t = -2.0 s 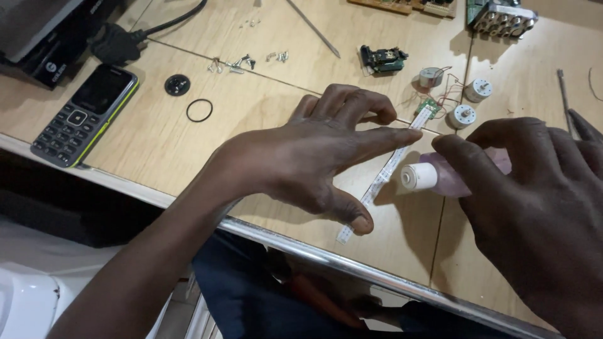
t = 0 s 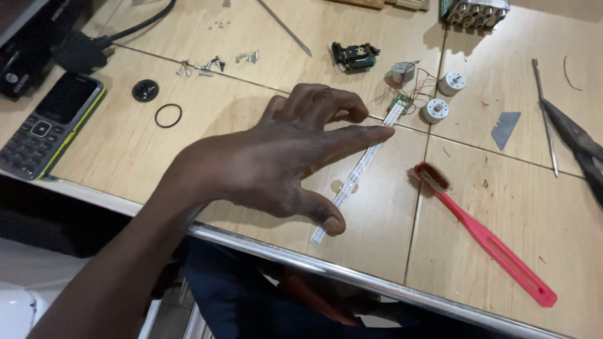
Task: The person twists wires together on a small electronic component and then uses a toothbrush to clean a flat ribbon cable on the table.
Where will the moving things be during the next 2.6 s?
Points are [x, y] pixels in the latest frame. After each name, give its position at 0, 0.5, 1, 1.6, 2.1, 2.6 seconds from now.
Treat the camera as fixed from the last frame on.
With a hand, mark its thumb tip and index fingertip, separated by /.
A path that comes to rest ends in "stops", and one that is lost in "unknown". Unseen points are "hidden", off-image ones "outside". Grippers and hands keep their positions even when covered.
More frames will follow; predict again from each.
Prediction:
red toothbrush: [482, 234] [480, 234] [469, 221] [383, 189] [356, 202] [309, 225]
left hand: [343, 229]/[389, 133] [347, 233]/[390, 137] [342, 240]/[386, 138] [340, 243]/[384, 137] [336, 238]/[382, 131] [346, 174]/[380, 136]

